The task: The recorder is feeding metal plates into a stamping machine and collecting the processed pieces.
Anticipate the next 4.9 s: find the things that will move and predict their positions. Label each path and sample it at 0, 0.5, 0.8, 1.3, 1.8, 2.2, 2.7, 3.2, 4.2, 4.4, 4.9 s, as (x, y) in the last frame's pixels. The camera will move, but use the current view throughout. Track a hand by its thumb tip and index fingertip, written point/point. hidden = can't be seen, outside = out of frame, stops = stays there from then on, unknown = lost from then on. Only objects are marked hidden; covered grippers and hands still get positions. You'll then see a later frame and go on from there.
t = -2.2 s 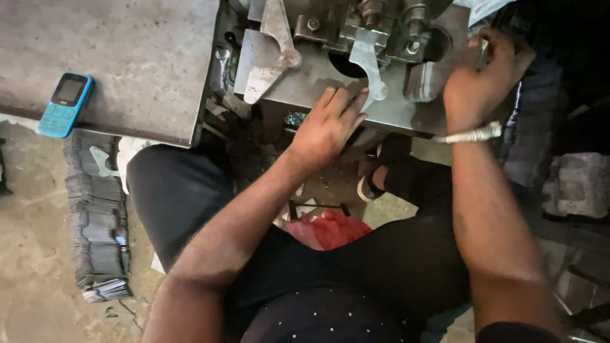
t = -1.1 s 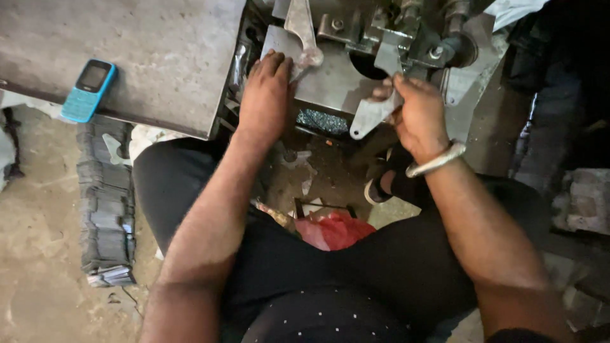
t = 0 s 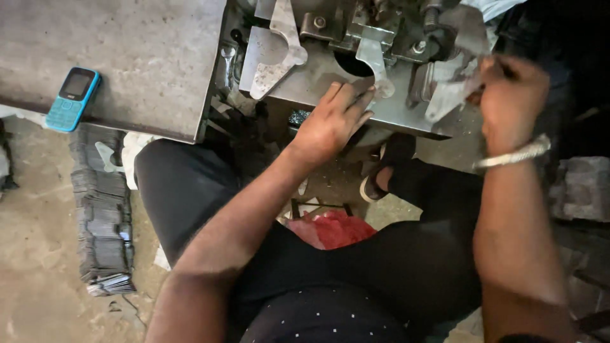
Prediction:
flat notched metal plate: (378, 78) (372, 85) (362, 68) (369, 100) (373, 86) (353, 88) (452, 67) hidden hidden hidden hidden
flat notched metal plate: (290, 52) (290, 52) (290, 52) (290, 52) (291, 53) (336, 62) (366, 74) (365, 74) (362, 83) (362, 84) (366, 97)
flat notched metal plate: hidden hidden hidden hidden hidden (278, 53) (278, 53) (278, 53) (278, 53) (278, 51) (346, 79)
left hand: (356, 123)/(371, 106) (360, 124)/(367, 93) (355, 122)/(360, 99) (287, 83)/(275, 58) (279, 81)/(279, 62) (326, 116)/(333, 94) (357, 114)/(361, 87) (356, 119)/(365, 90) (272, 85)/(266, 63) (271, 85)/(269, 64) (341, 124)/(352, 97)
right hand: (487, 58)/(484, 58) (464, 62)/(467, 49) (368, 115)/(359, 81) (376, 89)/(368, 96) (378, 70)/(371, 77) (366, 79)/(363, 82) (478, 39)/(479, 36) (460, 56)/(464, 47) (368, 66)/(361, 75) (368, 70)/(361, 78) (380, 90)/(376, 92)

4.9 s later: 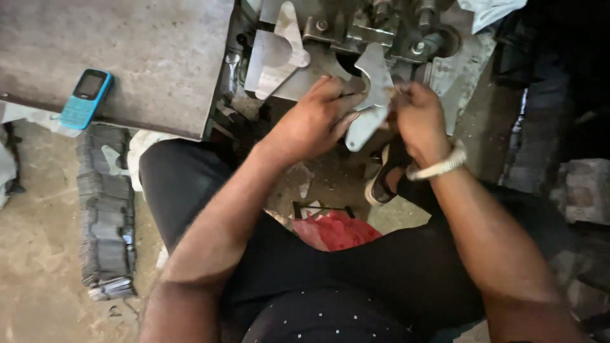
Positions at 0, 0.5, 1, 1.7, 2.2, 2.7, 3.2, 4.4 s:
flat notched metal plate: (377, 97) (464, 61) hidden hidden hidden hidden hidden hidden
flat notched metal plate: (362, 81) (386, 73) (385, 77) (371, 92) (370, 77) (396, 113) (468, 69) hidden
flat notched metal plate: (294, 55) (294, 55) (294, 55) (294, 55) (292, 42) (381, 78) (389, 81) (376, 84)
left hand: (353, 125)/(365, 98) (368, 115)/(375, 85) (372, 118)/(379, 89) (287, 79)/(273, 52) (274, 82)/(277, 52) (366, 114)/(375, 89) (372, 118)/(379, 87) (288, 90)/(274, 61)
right hand: (391, 90)/(387, 92) (497, 32)/(500, 33) (413, 92)/(413, 78) (381, 80)/(373, 87) (380, 63)/(373, 71) (408, 98)/(403, 100) (498, 31)/(500, 30) (380, 70)/(374, 78)

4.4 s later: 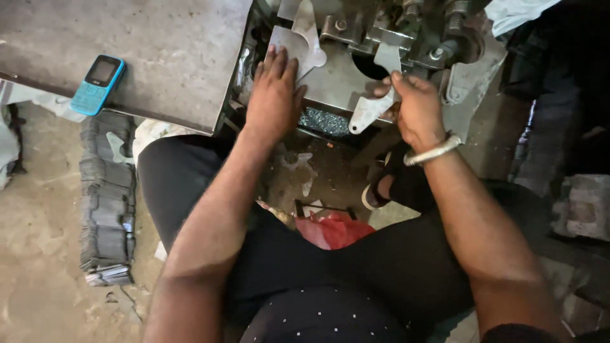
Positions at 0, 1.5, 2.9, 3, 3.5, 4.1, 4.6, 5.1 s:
flat notched metal plate: (389, 91) (464, 79) hidden hidden hidden hidden hidden hidden
flat notched metal plate: (313, 54) (394, 86) (389, 79) (392, 78) (394, 93) (483, 71) hidden hidden
flat notched metal plate: hidden (313, 57) (322, 59) (325, 57) (377, 79) (401, 79) (401, 65) (393, 108)
left hand: (303, 89)/(292, 60) (381, 120)/(386, 93) (309, 108)/(317, 71) (311, 95)/(307, 57) (354, 106)/(358, 83) (390, 112)/(394, 84) (390, 112)/(396, 85) (330, 76)/(328, 45)
right hand: (395, 77)/(388, 84) (492, 45)/(499, 41) (396, 60)/(388, 69) (398, 61)/(389, 70) (404, 86)/(396, 89) (508, 42)/(510, 39) (413, 98)/(408, 74) (391, 103)/(384, 112)

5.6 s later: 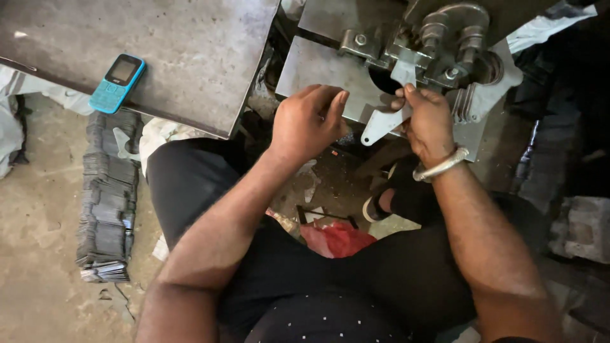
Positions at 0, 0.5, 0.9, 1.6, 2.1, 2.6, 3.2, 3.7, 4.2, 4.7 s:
flat notched metal plate: (402, 103) (393, 112) (477, 106) hidden hidden hidden hidden hidden hidden hidden
stack of punched metal plates: (478, 97) (478, 97) (478, 97) (478, 97) (478, 97) (465, 66) (475, 87) (455, 109) (453, 116) (452, 116)
left hand: (346, 98)/(340, 96) (344, 96)/(336, 98) (350, 105)/(340, 104) (359, 131)/(350, 120) (411, 186)/(412, 166) (488, 111)/(495, 56) (476, 139)/(496, 100) (469, 113)/(477, 79) (475, 109)/(485, 86) (464, 115)/(475, 90)
right hand: (409, 86)/(400, 96) (405, 106)/(399, 107) (502, 82)/(504, 80) (362, 156)/(366, 150) (551, 97)/(536, 111) (513, 82)/(483, 95) (511, 89)/(482, 95) (508, 96)/(491, 91) (477, 112)/(481, 90) (452, 115)/(474, 94)

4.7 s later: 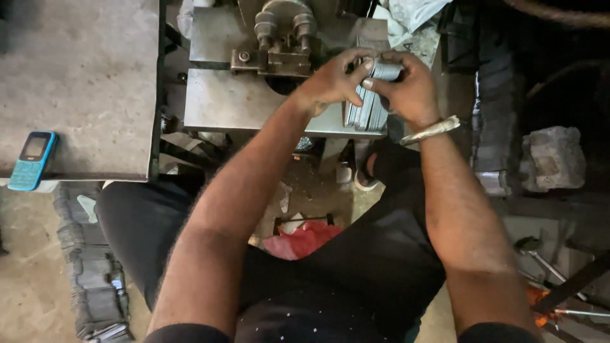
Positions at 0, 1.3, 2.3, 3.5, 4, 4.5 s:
stack of punched metal plates: (372, 86) (365, 71) (369, 88) outside hidden hidden
left hand: (373, 81)/(378, 54) (365, 50)/(378, 51) (304, 198)/(317, 183) (289, 209)/(292, 191) (295, 215)/(300, 191) (274, 236)/(302, 196)
right hand: (367, 84)/(382, 59) (358, 75)/(392, 75) (368, 75)/(400, 68) outside unknown

